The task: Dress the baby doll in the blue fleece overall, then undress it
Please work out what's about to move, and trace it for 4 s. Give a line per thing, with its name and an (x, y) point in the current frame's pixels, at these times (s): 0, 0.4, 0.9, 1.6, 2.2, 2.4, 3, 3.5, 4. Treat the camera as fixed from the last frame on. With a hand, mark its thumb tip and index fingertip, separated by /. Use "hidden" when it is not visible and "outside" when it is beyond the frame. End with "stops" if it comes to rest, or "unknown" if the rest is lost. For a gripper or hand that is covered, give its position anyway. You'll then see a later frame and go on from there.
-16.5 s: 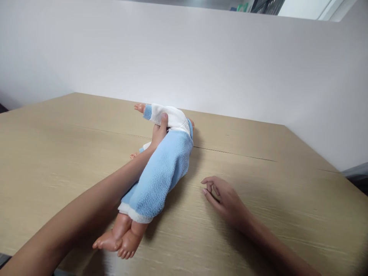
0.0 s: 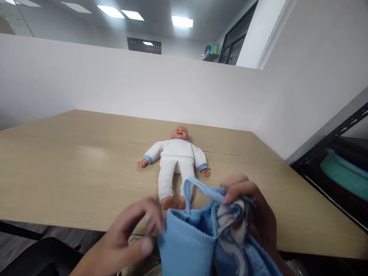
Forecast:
blue fleece overall: (210, 236) (196, 166) (197, 160) (193, 148) (191, 148) (188, 149) (186, 146) (183, 150) (183, 160)
left hand: (153, 240)/(160, 230) (185, 149)/(186, 145) (183, 125)/(187, 125) (172, 117)/(175, 121) (187, 131)/(184, 133) (187, 129)/(186, 131) (184, 119)/(181, 125) (185, 121)/(184, 125) (184, 138)/(185, 137)
right hand: (238, 207)/(226, 199) (199, 136)/(192, 131) (197, 124)/(194, 129) (219, 118)/(215, 124) (204, 122)/(203, 121) (208, 123)/(208, 122) (196, 133)/(199, 133) (193, 156)/(188, 142) (191, 168)/(181, 152)

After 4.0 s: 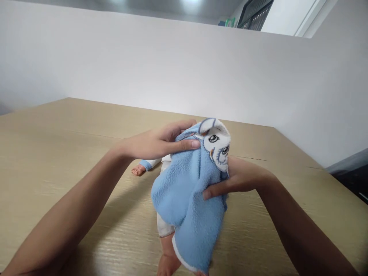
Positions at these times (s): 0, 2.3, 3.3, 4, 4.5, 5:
blue fleece overall: (194, 186) (211, 213) (181, 207) (173, 233) (171, 220) (176, 196)
left hand: (199, 150)/(200, 145) (182, 234)/(201, 207) (174, 197)/(173, 200) (162, 221)/(160, 220) (156, 213)/(156, 200) (155, 188)/(162, 178)

